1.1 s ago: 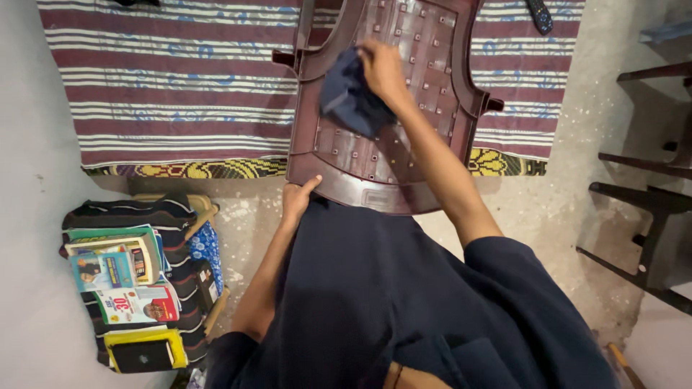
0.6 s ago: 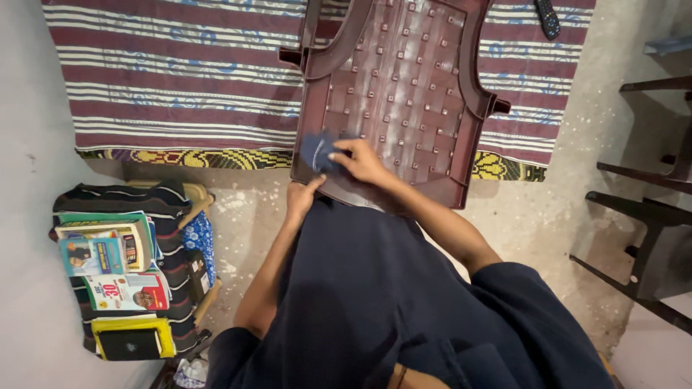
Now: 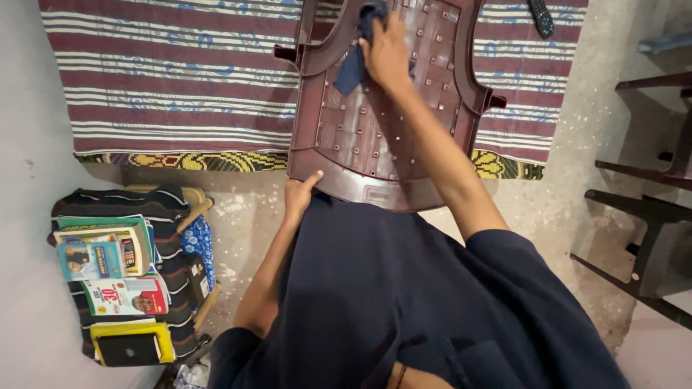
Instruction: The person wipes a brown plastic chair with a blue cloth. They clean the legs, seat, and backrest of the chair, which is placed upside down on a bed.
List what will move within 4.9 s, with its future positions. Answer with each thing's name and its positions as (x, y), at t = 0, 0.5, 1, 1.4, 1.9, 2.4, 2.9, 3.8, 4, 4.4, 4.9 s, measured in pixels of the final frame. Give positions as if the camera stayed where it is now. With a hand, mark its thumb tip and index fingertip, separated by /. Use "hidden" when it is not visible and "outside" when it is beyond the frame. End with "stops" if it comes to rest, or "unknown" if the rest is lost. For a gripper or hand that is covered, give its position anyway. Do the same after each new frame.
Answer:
blue cloth: (359, 52) (334, 89) (361, 82) (330, 135) (319, 140) (406, 179) (349, 171) (404, 169) (370, 164) (437, 163) (323, 143)
brown plastic chair: (389, 99) (387, 97) (386, 103) (383, 104) (381, 106) (369, 112) (363, 116) (367, 119) (372, 112) (369, 109) (375, 117)
left hand: (320, 174)/(316, 173) (318, 173)/(315, 175) (317, 172)/(312, 186) (310, 168)/(309, 176) (291, 159)/(304, 156) (280, 151)/(291, 150) (294, 157)/(293, 143) (302, 154)/(302, 147) (297, 148)/(300, 142) (301, 149)/(303, 144) (310, 148)/(311, 151)
right hand: (366, 40)/(376, 25) (346, 88)/(343, 71) (336, 99)/(328, 78) (350, 111)/(334, 104) (325, 152)/(309, 143) (431, 180)/(420, 178) (344, 190)/(332, 181) (415, 176)/(414, 166) (362, 189)/(370, 173) (428, 174)/(440, 170) (326, 176)/(327, 153)

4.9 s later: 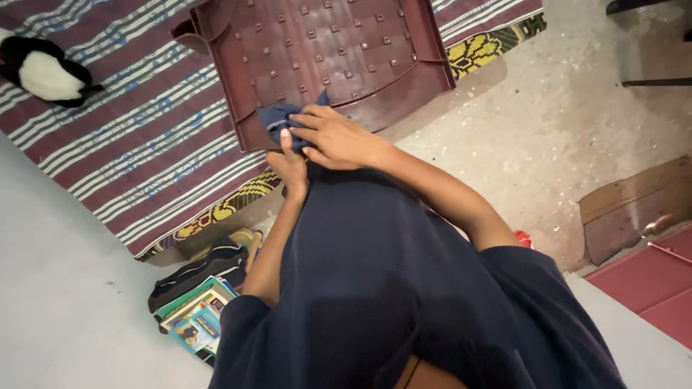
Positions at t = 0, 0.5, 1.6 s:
blue cloth: (285, 121) (366, 107) (448, 76)
brown plastic chair: (324, 58) (332, 51) (353, 18)
left hand: (283, 131)/(287, 132) (297, 132)/(304, 137) (329, 128)/(311, 115)
right hand: (309, 150)/(296, 128) (389, 103)/(384, 93) (467, 58)/(455, 55)

